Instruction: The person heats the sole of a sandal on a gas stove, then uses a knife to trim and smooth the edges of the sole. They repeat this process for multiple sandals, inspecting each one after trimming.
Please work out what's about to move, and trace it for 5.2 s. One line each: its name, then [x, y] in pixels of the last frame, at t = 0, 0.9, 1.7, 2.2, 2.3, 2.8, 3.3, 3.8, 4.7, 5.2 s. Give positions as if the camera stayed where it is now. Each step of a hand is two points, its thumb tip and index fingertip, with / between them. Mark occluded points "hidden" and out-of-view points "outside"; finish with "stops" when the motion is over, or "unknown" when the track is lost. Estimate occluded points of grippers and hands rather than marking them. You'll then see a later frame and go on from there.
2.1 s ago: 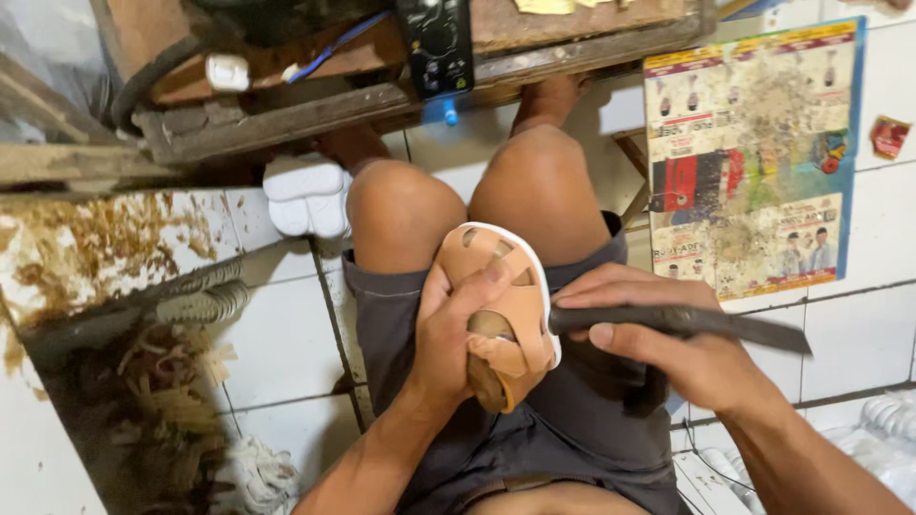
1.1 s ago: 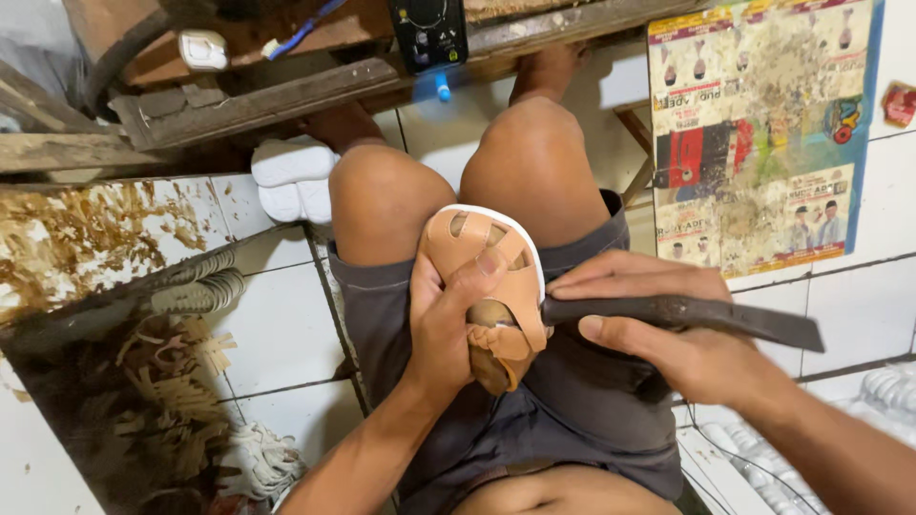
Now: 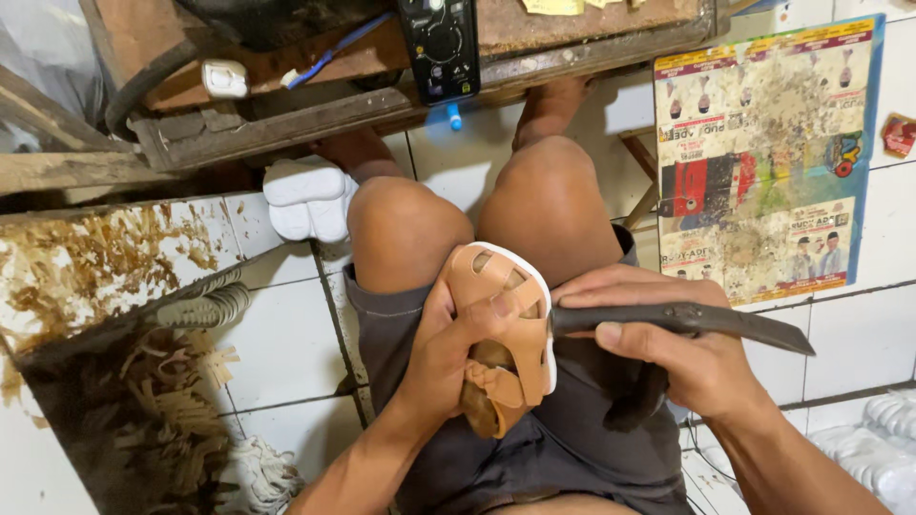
tan sandal with white sole: [502, 335] [521, 324] [538, 330] [539, 333] [497, 318] [464, 236] [468, 240] [464, 267] [496, 284] [502, 320]
dark T-shaped metal hammer tool: [678, 319] [713, 294] [710, 267] [683, 203] [800, 165] [692, 340] [702, 354] [695, 341] [704, 330] [740, 329]
left hand: [503, 304]/[504, 275] [558, 341]/[532, 307] [581, 356]/[545, 322] [560, 351]/[524, 301] [479, 336]/[427, 248] [455, 223]/[402, 186] [462, 223]/[427, 186] [493, 275]/[401, 215] [535, 312]/[451, 224] [483, 320]/[442, 218]
right hand: [609, 339]/[575, 312] [618, 328]/[586, 298] [625, 325]/[581, 308] [604, 295]/[572, 273] [667, 189]/[597, 179] [643, 295]/[583, 253] [634, 312]/[583, 270] [609, 340]/[580, 309] [609, 346]/[578, 313] [650, 332]/[608, 305]

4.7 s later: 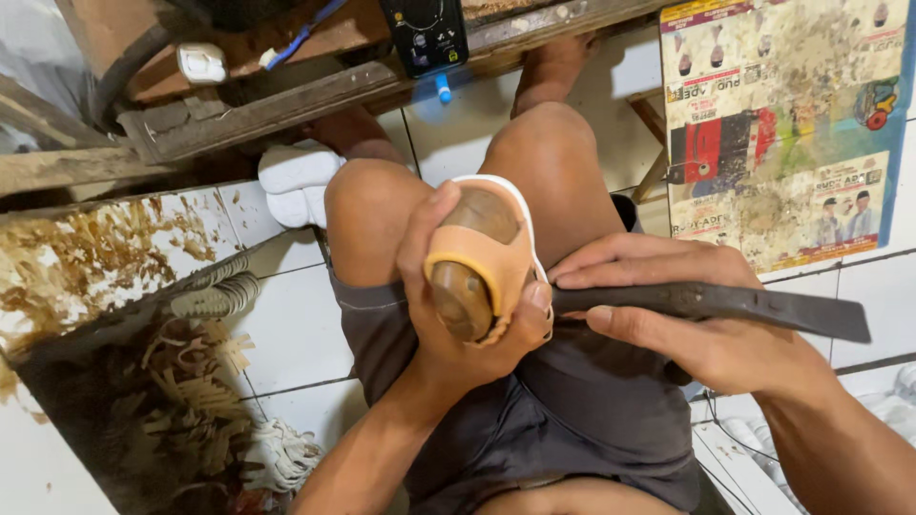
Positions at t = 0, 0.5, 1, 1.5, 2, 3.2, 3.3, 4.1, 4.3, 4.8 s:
tan sandal with white sole: [482, 262] [486, 299] [487, 294] [488, 300] [493, 304] [563, 314] [572, 312] [576, 361] [585, 356] [592, 348]
dark T-shaped metal hammer tool: [698, 302] [730, 291] [686, 301] [670, 271] [676, 283] [727, 181] [760, 228] stops
left hand: [526, 289]/[432, 200] [462, 300]/[422, 195] [462, 293]/[464, 207] [480, 294]/[487, 216] [474, 289]/[485, 211] [625, 412]/[565, 229] [636, 406]/[570, 230] [623, 444]/[599, 307] [629, 465]/[588, 274] [540, 302]/[587, 259]
right hand: [605, 321]/[573, 288] [648, 305]/[603, 278] [602, 325]/[572, 296] [589, 308]/[555, 279] [599, 311]/[565, 279] [672, 202]/[702, 132] [650, 296]/[679, 195] [601, 443]/[575, 258] [608, 439]/[599, 231] [623, 435]/[600, 243]

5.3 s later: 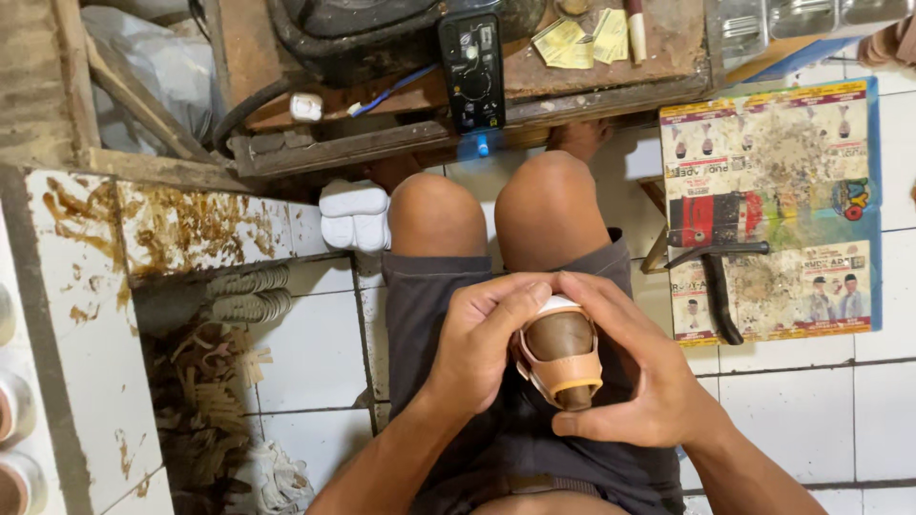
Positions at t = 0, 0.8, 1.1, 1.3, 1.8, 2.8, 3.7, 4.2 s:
tan sandal with white sole: [560, 353] [534, 356] [529, 260] [493, 193] [526, 188] [480, 261] [556, 300] [584, 293]
left hand: [537, 282]/[573, 277] [576, 418]/[558, 303] [481, 184]/[509, 164] [507, 205]/[512, 146] [543, 214]/[534, 146] [476, 290]/[441, 208] [577, 325]/[523, 254] [573, 288]/[533, 232]
right hand: [563, 425]/[570, 278] [548, 426]/[539, 265] [518, 342]/[519, 319] [534, 254]/[561, 125] [526, 199]/[520, 134] [561, 276]/[514, 239] [599, 387]/[585, 264] [633, 376]/[619, 277]

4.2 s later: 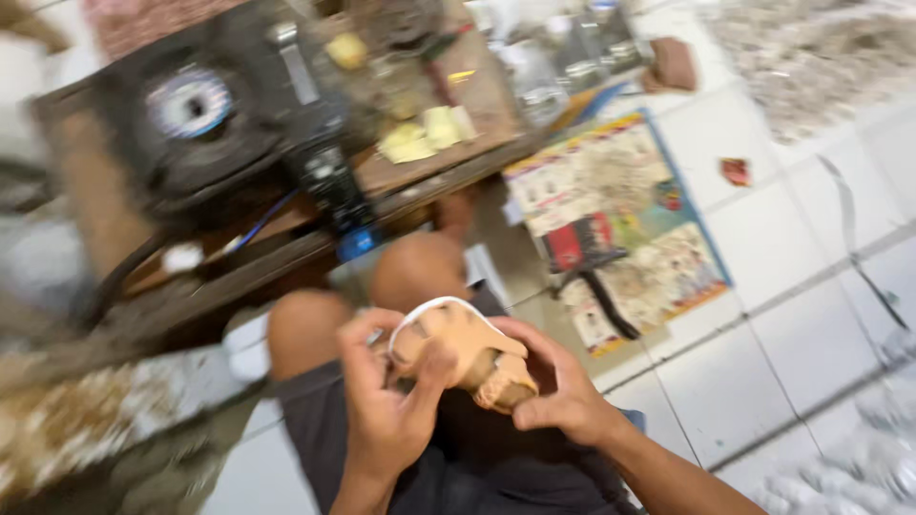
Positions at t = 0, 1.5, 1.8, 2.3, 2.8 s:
tan sandal with white sole: [462, 352] [547, 170] [435, 221] [473, 254] outside
left hand: [444, 353]/[397, 315] [396, 278]/[394, 256] [419, 198]/[450, 186] [503, 293]/[470, 239] outside/[236, 458]
right hand: [526, 412]/[498, 324] [568, 192]/[543, 194] [483, 242]/[452, 250] [475, 275]/[454, 222] [263, 386]/[217, 361]

